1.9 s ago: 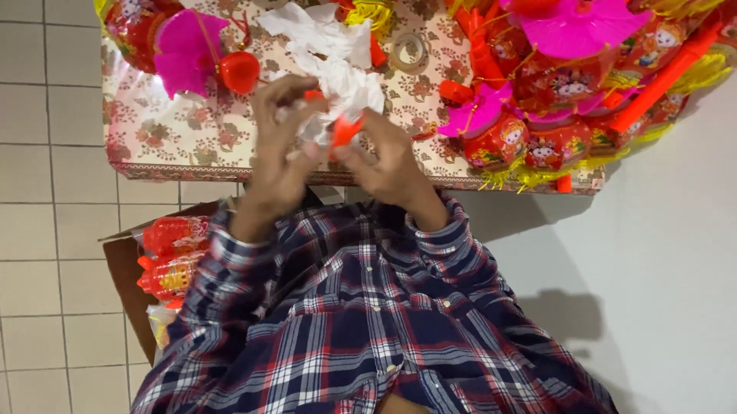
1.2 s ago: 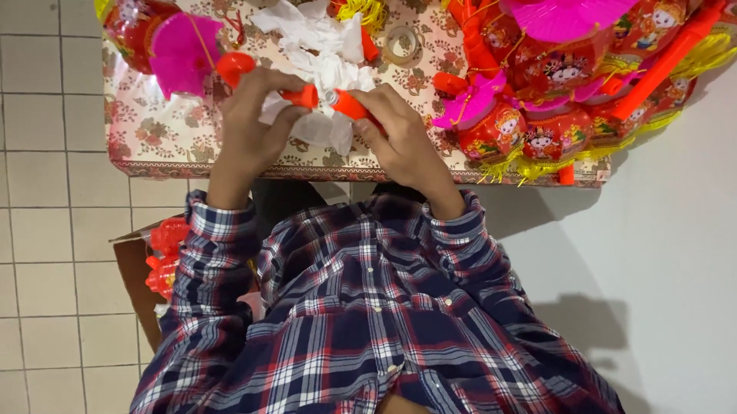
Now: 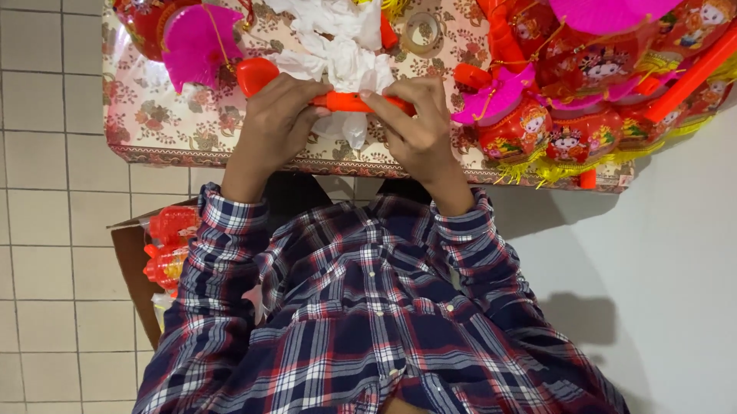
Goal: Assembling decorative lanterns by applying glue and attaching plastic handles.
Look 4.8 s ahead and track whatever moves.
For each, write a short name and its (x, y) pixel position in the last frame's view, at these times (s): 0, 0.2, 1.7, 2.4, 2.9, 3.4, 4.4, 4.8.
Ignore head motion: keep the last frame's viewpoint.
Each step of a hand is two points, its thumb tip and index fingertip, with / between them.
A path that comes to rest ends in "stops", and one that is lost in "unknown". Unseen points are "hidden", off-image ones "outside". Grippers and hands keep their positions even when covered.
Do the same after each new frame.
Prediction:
left hand: (328, 106)/(328, 88) (329, 104)/(331, 91) (325, 105)/(324, 90) (325, 105)/(323, 89) (325, 102)/(322, 86) (318, 95)/(318, 79) (325, 106)/(323, 88) (327, 109)/(326, 88)
right hand: (383, 103)/(368, 90) (378, 108)/(370, 87) (393, 118)/(405, 85) (399, 99)/(398, 89) (401, 98)/(397, 88) (402, 96)/(398, 85) (376, 112)/(382, 98) (364, 118)/(373, 95)

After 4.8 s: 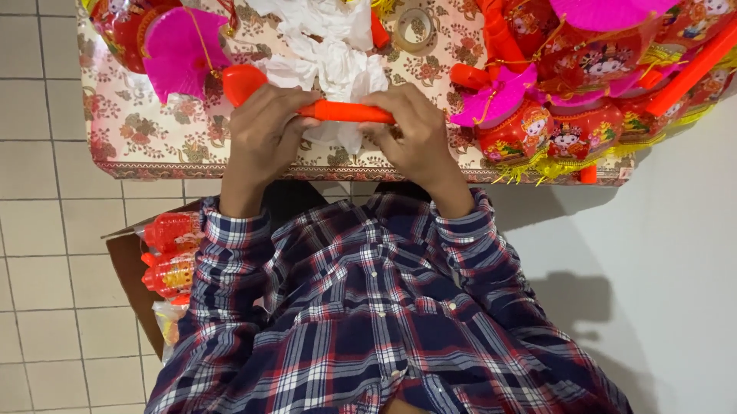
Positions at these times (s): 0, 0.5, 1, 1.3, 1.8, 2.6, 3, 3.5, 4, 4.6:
red lantern with pink roof: (155, 39) (155, 39) (155, 39) (155, 39) (155, 39) (286, 102) (287, 106) (283, 116) (282, 111) (154, 76)
red plastic tube handle: (359, 113) (362, 119) (365, 124) (370, 142) (375, 103) (389, 106) (391, 100) (389, 111) (382, 111) (379, 120)
left hand: (319, 118)/(316, 96) (328, 124)/(326, 107) (333, 127)/(333, 115) (337, 141)/(340, 133) (164, 111)/(149, 2) (242, 103)/(272, 95) (248, 121)/(260, 85) (233, 104)/(275, 88) (240, 116)/(260, 122) (199, 114)/(104, 33)
right hand: (357, 125)/(365, 100) (353, 133)/(359, 109) (346, 143)/(357, 112) (359, 143)/(357, 133) (391, 108)/(378, 91) (393, 104)/(378, 117) (391, 106)/(375, 103) (414, 110)/(375, 122) (386, 114)/(368, 115) (378, 130)/(370, 96)

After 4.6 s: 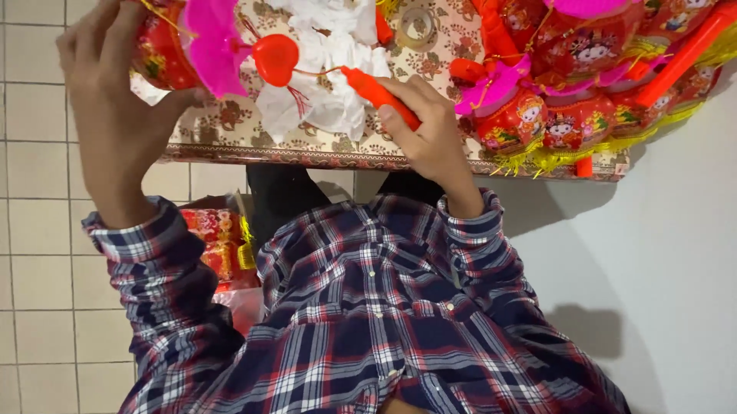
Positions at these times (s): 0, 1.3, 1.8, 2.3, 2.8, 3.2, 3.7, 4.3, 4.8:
red lantern with pink roof: (182, 46) (200, 50) stops
red plastic tube handle: (385, 100) (375, 124) (362, 114) (365, 112) (365, 110) (368, 112) (368, 118) (368, 116) (398, 95)
left hand: (218, 89)/(142, 4) (355, 114)/(342, 107) (351, 119)/(336, 102) (345, 115)/(334, 99) (342, 111)/(334, 95) (351, 118)/(335, 103) (348, 118)/(333, 109) (348, 118)/(334, 104) (304, 117)/(313, 113)
right hand: (383, 107)/(377, 79) (365, 118)/(365, 119) (376, 114)/(373, 103) (380, 118)/(373, 89) (373, 117)/(373, 91) (371, 117)/(376, 99) (362, 127)/(371, 104) (363, 123)/(372, 103) (395, 107)/(402, 79)

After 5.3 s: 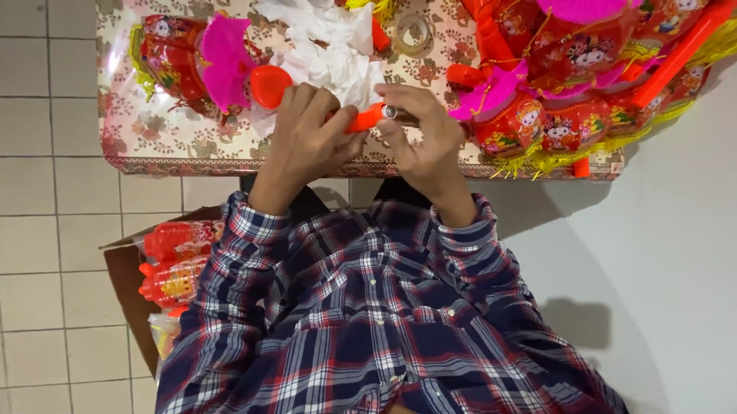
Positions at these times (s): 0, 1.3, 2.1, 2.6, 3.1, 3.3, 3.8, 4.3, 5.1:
red plastic tube handle: (364, 120) (361, 98) (286, 40) (310, 37) (373, 57) (393, 72) (381, 113) (380, 107) (383, 104)
blue and white battery: (391, 112) (419, 35) stops
blue and white battery: hidden hidden (401, 58) (402, 29) (408, 34) stops
left hand: (363, 123)/(350, 113) (353, 114)/(328, 97) (248, 60)/(246, 42) (306, 87)/(282, 83) (348, 125)/(327, 90) (333, 122)/(331, 93) (354, 118)/(348, 95) (348, 113)/(338, 90) (340, 111)/(330, 94)
right hand: (382, 121)/(386, 97) (395, 67)/(372, 70) (405, 70)/(413, 62) (401, 56)/(404, 37) (398, 52)/(373, 34) (405, 79)/(381, 85) (372, 120)/(367, 99) (368, 111)/(357, 97) (386, 109)/(392, 87)

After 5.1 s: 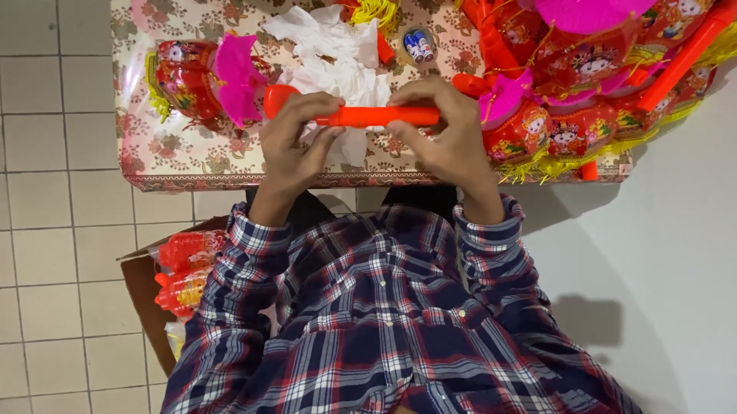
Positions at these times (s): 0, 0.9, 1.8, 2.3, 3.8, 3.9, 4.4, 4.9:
red lantern with pink roof: (205, 80) (205, 80) (205, 80) (205, 80) (207, 107) (207, 111) (206, 100) (278, 104)
red plastic tube handle: (389, 116) (384, 113) (387, 124) (385, 128) (274, 59) (249, 77) (168, 135) hidden
crumpled white tissue: (332, 69) (332, 69) (332, 69) (332, 69) (332, 69) (332, 69) (317, 65) (353, 84)
left hand: (347, 124)/(337, 108) (341, 122)/(333, 106) (353, 129)/(349, 113) (357, 132)/(354, 114) (155, 124)/(209, 72) (149, 138)/(208, 75) (157, 127)/(192, 81) (246, 115)/(269, 87)
right hand: (391, 121)/(397, 99) (417, 110)/(408, 98) (409, 122)/(402, 113) (392, 132)/(391, 115) (298, 107)/(301, 73) (278, 123)/(276, 89) (298, 121)/(294, 71) (367, 85)/(357, 80)

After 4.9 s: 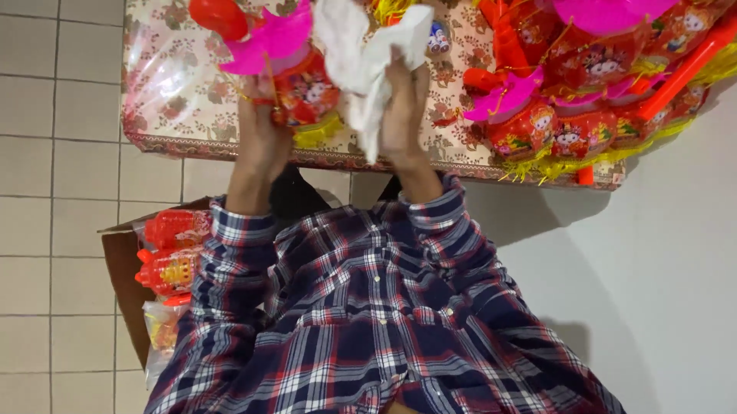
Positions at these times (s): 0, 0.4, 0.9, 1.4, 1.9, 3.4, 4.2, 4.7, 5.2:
red lantern with pink roof: (294, 76) (295, 69) (313, 81) (293, 87) (309, 85) (317, 103) (318, 105) (329, 101) (344, 122)
red plastic tube handle: hidden hidden hidden hidden hidden hidden (252, 78) (268, 70) (294, 82)
crumpled white tissue: (371, 63) (334, 88) (377, 66) (356, 87) (373, 77) (390, 104) (377, 103) (438, 80) (406, 97)
left hand: (264, 78)/(288, 57) (293, 93)/(299, 80) (292, 107)/(307, 79) (265, 84)/(299, 78) (300, 110)/(307, 72) (336, 160)/(306, 91) (336, 139)/(284, 91) (341, 137)/(303, 76) (353, 152)/(329, 83)
right hand: (386, 63)/(376, 59) (325, 96)/(330, 84) (359, 75)/(372, 74) (337, 99)/(329, 79) (347, 85)/(352, 79) (374, 85)/(361, 95) (362, 111)/(385, 61) (436, 66)/(431, 67) (406, 88)/(389, 72)

